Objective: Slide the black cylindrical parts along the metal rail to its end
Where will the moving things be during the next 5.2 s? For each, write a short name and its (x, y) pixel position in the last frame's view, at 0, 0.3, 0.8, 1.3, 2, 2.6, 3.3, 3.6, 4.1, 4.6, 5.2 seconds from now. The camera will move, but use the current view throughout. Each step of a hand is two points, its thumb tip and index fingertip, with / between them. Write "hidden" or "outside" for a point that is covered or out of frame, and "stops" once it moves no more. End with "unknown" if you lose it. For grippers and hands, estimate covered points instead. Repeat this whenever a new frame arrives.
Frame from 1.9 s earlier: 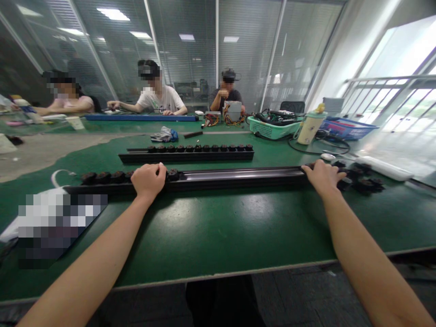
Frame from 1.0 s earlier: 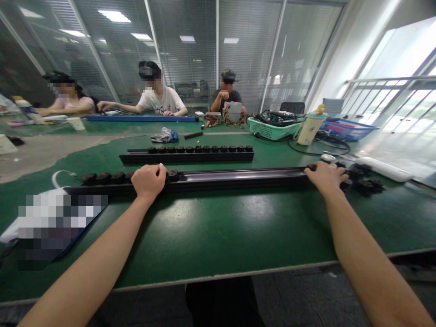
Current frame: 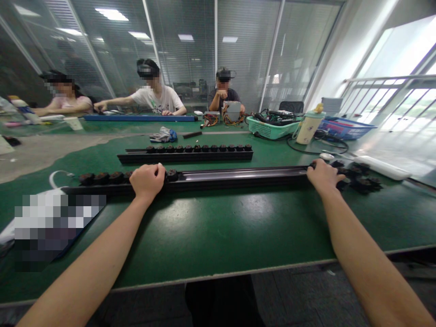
black cylindrical part: (313, 165) (315, 166) (317, 165) (319, 165) (327, 166) hidden hidden hidden hidden hidden hidden
right hand: (310, 167)/(313, 164) (311, 166)/(315, 165) (312, 166)/(315, 164) (315, 166)/(318, 164) (321, 167)/(325, 164) unknown

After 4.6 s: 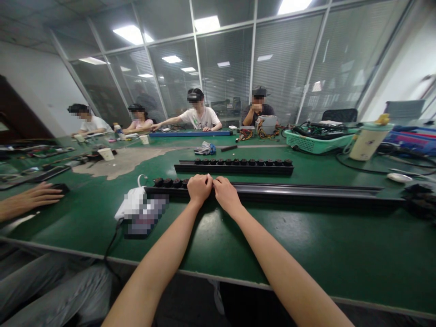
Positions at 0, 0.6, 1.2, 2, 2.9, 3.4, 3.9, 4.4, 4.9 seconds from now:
black cylindrical part: (214, 184) (216, 185) (219, 186) (223, 186) hidden hidden hidden hidden hidden
right hand: (216, 185)/(210, 187) (220, 186)/(214, 188) (221, 185)/(217, 186) (225, 186)/(223, 186) (227, 184)/(226, 185) (230, 185)/(228, 183) (233, 184)/(231, 183) (235, 183)/(233, 183) (239, 183)/(237, 181)

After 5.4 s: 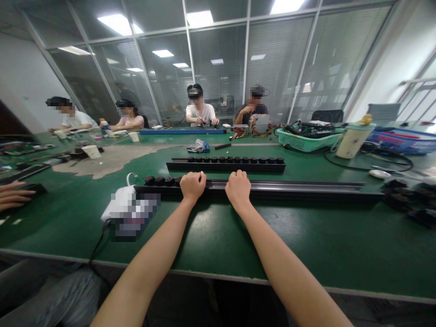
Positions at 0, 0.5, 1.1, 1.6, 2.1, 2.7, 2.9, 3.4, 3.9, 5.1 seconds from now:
black cylindrical part: hidden hidden (238, 182) (243, 179) (243, 180) (244, 179) hidden hidden hidden (250, 180)
right hand: (233, 180)/(232, 179) (237, 181)/(235, 178) (238, 181)/(235, 182) (238, 182)/(236, 182) (240, 181)/(237, 183) (242, 182)/(239, 183) (243, 181)/(241, 183) (242, 181)/(242, 182) (247, 180)/(245, 183) (248, 180)/(249, 181)

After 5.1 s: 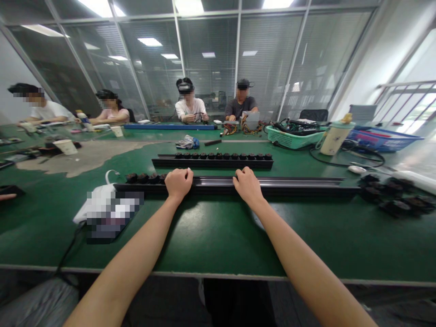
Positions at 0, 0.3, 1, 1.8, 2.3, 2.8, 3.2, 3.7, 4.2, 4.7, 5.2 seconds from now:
black cylindrical part: (237, 177) (238, 177) hidden hidden (243, 176) (247, 177) (248, 177) (250, 177) stops
right hand: (235, 177)/(236, 178) (238, 176)/(237, 177) (240, 176)/(238, 178) (242, 176)/(241, 176) (244, 176)/(243, 176) (244, 177)/(251, 174) (245, 177)/(253, 176) (246, 178)/(255, 174) (247, 177)/(254, 173) stops

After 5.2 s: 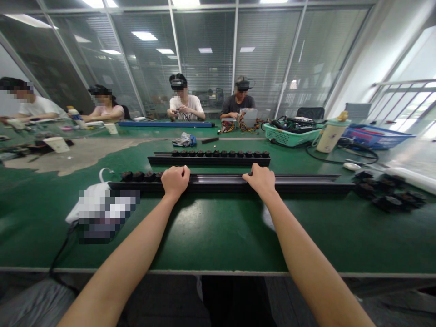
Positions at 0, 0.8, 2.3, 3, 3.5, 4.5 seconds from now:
black cylindrical part: (251, 174) (256, 174) (262, 173) (266, 175) stops
right hand: (248, 174)/(253, 173) (252, 175)/(261, 173) (257, 176)/(266, 171) (258, 175)/(264, 176) (258, 174)/(265, 177) (260, 173)/(266, 177)

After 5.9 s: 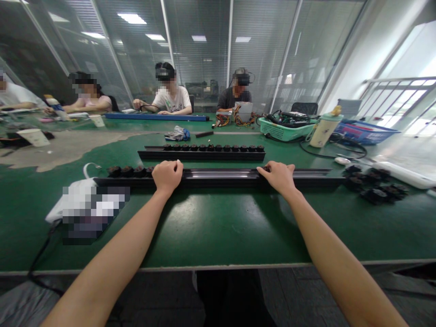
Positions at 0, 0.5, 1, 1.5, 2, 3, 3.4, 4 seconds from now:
black cylindrical part: (267, 168) (269, 168) (270, 169) (271, 168) (273, 168) (276, 168) stops
right hand: (260, 167)/(265, 173) (262, 167)/(267, 173) (264, 167)/(268, 172) (265, 167)/(269, 172) (267, 168)/(271, 172) (272, 168)/(276, 171) stops

